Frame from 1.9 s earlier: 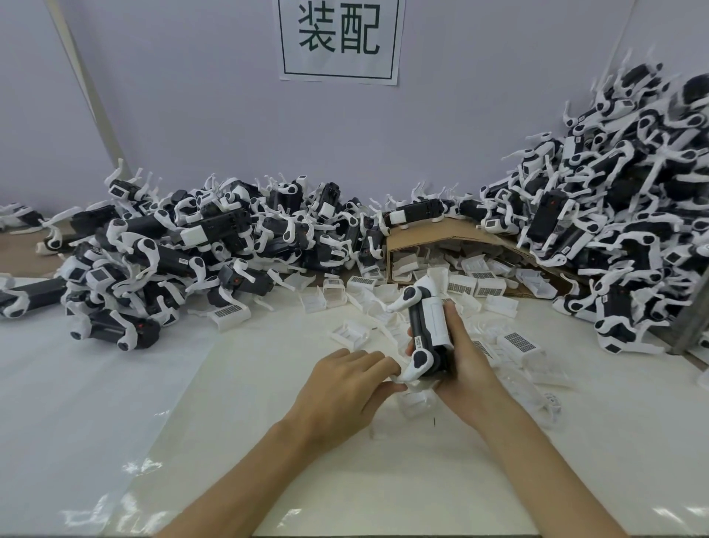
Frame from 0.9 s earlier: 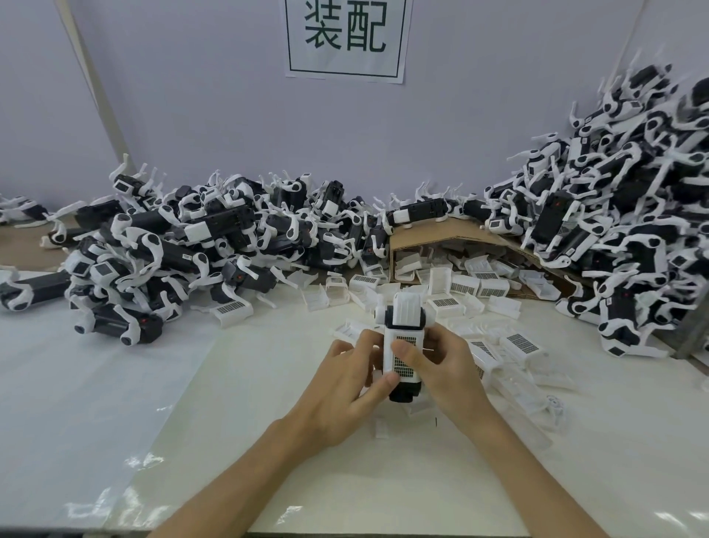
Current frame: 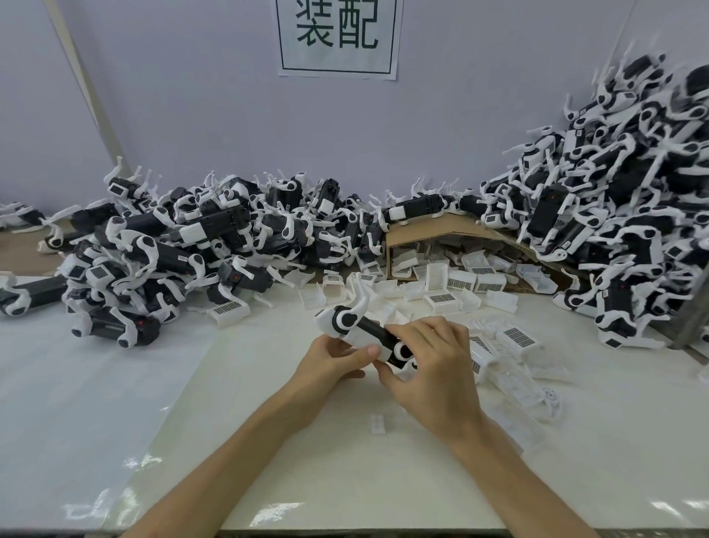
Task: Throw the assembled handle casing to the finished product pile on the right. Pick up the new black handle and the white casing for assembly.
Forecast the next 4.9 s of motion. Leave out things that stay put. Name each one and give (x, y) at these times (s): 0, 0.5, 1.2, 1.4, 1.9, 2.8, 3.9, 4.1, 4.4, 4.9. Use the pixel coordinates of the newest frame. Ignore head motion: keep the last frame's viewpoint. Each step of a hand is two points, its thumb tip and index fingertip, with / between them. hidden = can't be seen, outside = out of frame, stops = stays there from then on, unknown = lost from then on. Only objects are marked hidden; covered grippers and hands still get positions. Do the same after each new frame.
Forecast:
black and white toy body with grille cover: (371, 335) (372, 330) (383, 337) (374, 339) (380, 345) (381, 339) (380, 332) (396, 301) (465, 185) (429, 196)
left hand: (381, 346)/(381, 333) (368, 333)/(379, 340) (357, 356)/(364, 318) (355, 355)/(363, 322) (363, 357)/(372, 325) (362, 355)/(372, 319) (345, 323)/(352, 303) (343, 324)/(352, 304) (347, 324)/(357, 309) (353, 330)/(362, 314)
right hand: (378, 356)/(390, 330) (367, 349)/(386, 332) (380, 352)/(404, 296) (371, 365)/(385, 329) (371, 365)/(389, 333) (390, 336)/(398, 304) (404, 329)/(416, 334) (421, 308)/(430, 319) (464, 197)/(481, 198) (416, 261)/(418, 251)

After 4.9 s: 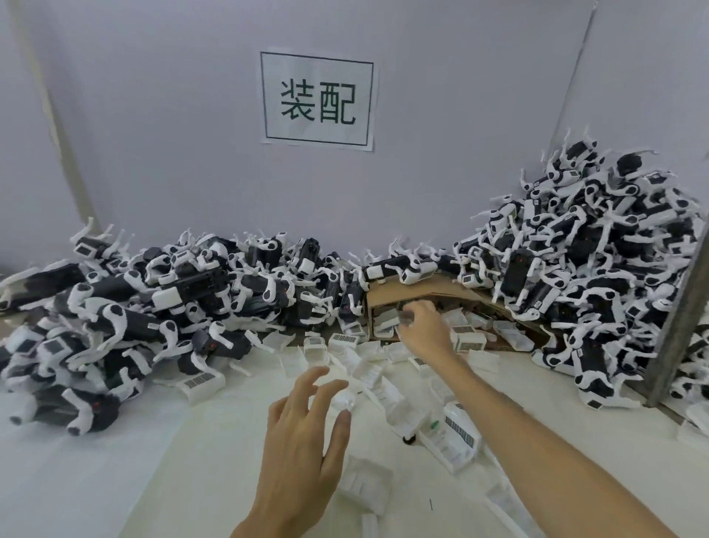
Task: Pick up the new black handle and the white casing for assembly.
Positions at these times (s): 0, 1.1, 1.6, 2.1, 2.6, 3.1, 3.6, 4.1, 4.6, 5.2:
black toy body with white legs: (385, 268) hidden hidden (359, 360) (318, 397) (297, 405) (320, 388) (335, 393) stops
white casing with grille: hidden hidden hidden hidden hidden (386, 408) (387, 425) (378, 401) (373, 403) (362, 379)

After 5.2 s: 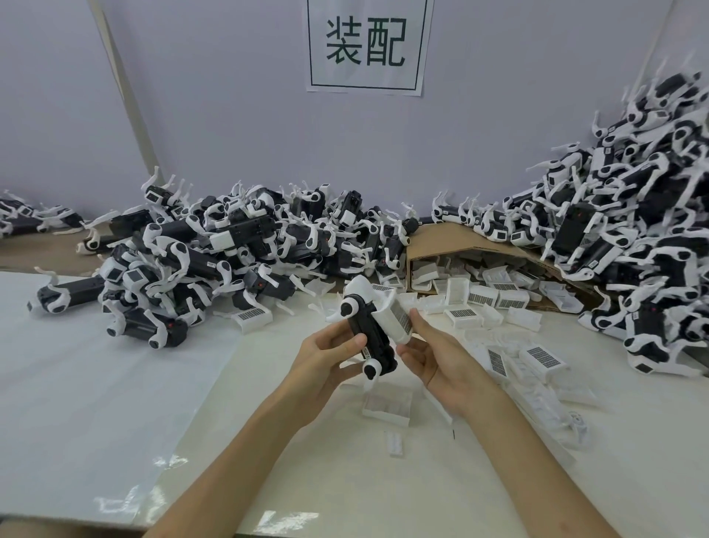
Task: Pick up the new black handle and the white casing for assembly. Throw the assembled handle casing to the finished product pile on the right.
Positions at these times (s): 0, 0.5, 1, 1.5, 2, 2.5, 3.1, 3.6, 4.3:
black toy body with white legs: (370, 331) (367, 329) (356, 339) (355, 341) (356, 337) (370, 342) (389, 328) (660, 92) (660, 92)
white casing with grille: (394, 319) (377, 330) (357, 341) (356, 343) (357, 341) (362, 355) (395, 320) hidden hidden
left hand: (366, 336)/(375, 318) (365, 337)/(372, 319) (373, 335)/(372, 323) (367, 325)/(384, 324) (370, 333)/(368, 330) (373, 356)/(356, 325) (322, 325)/(319, 316) (331, 333)/(332, 322) (377, 354)/(378, 342)
right hand: (409, 311)/(388, 322) (387, 331)/(380, 335) (363, 343)/(373, 338) (360, 351)/(361, 328) (364, 345)/(381, 306) (372, 352)/(373, 323) (414, 296)/(408, 300) (562, 94)/(553, 91) (404, 357)/(399, 352)

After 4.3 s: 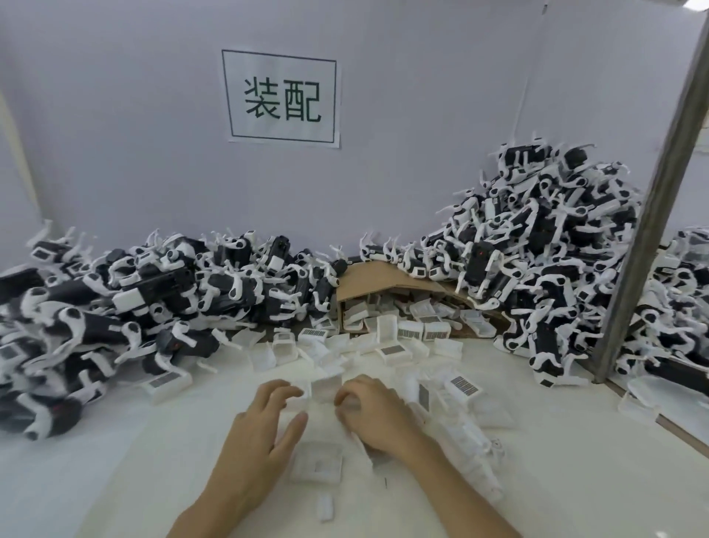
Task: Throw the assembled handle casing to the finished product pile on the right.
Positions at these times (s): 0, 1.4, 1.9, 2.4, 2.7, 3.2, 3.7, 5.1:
black toy body with white legs: (188, 342) (214, 364) (301, 369) (310, 361) (324, 368) (327, 369) (332, 366) (342, 359)
white casing with grille: (352, 419) (338, 374) (335, 374) (333, 369) (339, 370) (342, 370) (346, 367) (350, 359)
left hand: (304, 408)/(306, 394) (206, 332)/(219, 335) (290, 364)/(302, 368) (300, 366)/(306, 359) (309, 365)/(327, 364) (311, 365)/(327, 368) (316, 366)/(326, 359) (311, 375)/(319, 370)
right hand: (336, 405)/(332, 400) (333, 394)/(337, 357) (328, 379)/(338, 341) (337, 365)/(343, 346) (334, 364)/(345, 345) (335, 367)/(347, 345) (333, 362)/(343, 348) (347, 353)/(327, 350)

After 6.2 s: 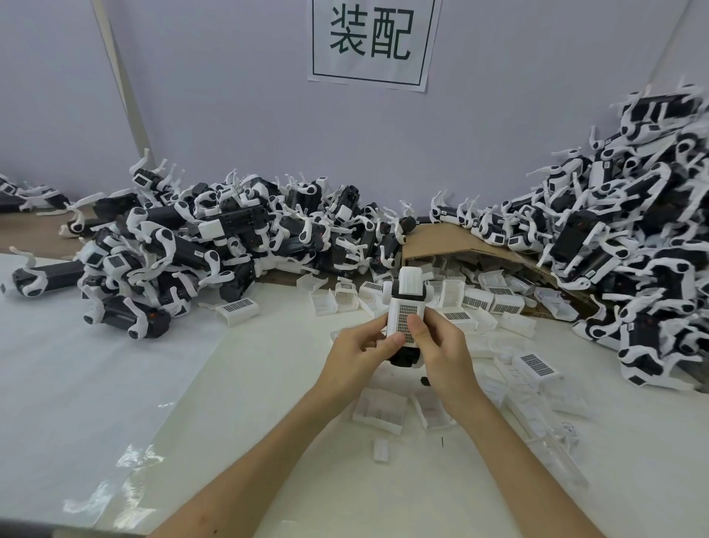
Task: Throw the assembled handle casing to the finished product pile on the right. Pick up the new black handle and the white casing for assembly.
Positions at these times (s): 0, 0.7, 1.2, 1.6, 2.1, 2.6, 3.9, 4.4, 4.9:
black toy body with white legs: (408, 317) (404, 327) (403, 330) (403, 333) (371, 331) (475, 169) hidden hidden hidden
white casing with grille: (407, 323) (403, 330) (406, 333) (406, 335) (375, 329) (481, 161) hidden hidden hidden
white casing with grille: (380, 409) (380, 409) (380, 409) (380, 409) (380, 409) (380, 409) (380, 409) (401, 351) (404, 345)
left hand: (403, 330)/(415, 314) (396, 331)/(404, 324) (397, 333)/(396, 315) (396, 337)/(396, 317) (360, 305)/(362, 304) (300, 298)/(322, 302) (333, 314)/(336, 309) (267, 282)/(259, 242) (177, 251)/(149, 215)
right hand: (410, 313)/(395, 309) (410, 309)/(400, 321) (421, 307)/(435, 299) (424, 309)/(437, 309) (403, 322)/(396, 311) (502, 186)/(485, 183) (360, 407)/(357, 354) (385, 352)/(381, 345) (391, 342)/(383, 340)

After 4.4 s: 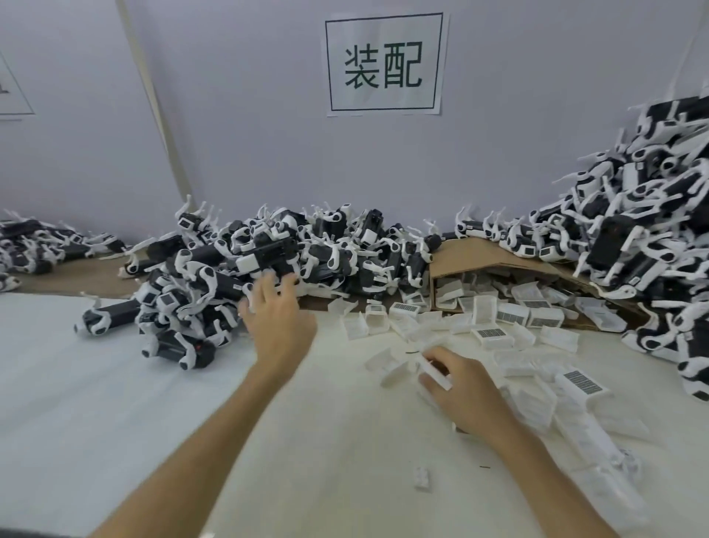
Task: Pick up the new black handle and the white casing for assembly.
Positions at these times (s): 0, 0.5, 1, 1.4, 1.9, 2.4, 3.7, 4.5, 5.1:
white casing with grille: (434, 373) (437, 367) (429, 374) (428, 377) (462, 357) (468, 350) (452, 348) (465, 336) (432, 340)
black toy body with white legs: hidden hidden hidden (223, 387) (385, 317) (372, 315) (378, 307) (415, 339) (415, 340)
black toy body with white legs: hidden hidden (336, 330) (337, 383) (429, 350) (429, 346) (429, 346) hidden hidden
black toy body with white legs: (181, 349) (181, 349) (239, 390) (263, 421) (397, 371) (405, 366) (405, 366) hidden hidden
left hand: (301, 310)/(291, 274) (220, 287)/(194, 256) (337, 331)/(343, 324) (243, 356)/(223, 311) (396, 331)/(363, 314) (388, 326)/(363, 312) (381, 322)/(383, 319) (418, 351)/(412, 320) (417, 350)/(411, 326)
right hand: (419, 374)/(414, 367) (424, 363)/(415, 362) (414, 369)/(407, 371) (412, 376)/(406, 372) (448, 351)/(443, 353) (460, 344)/(453, 333) (450, 331)/(436, 327) (467, 326)/(449, 322) (424, 334)/(431, 318)

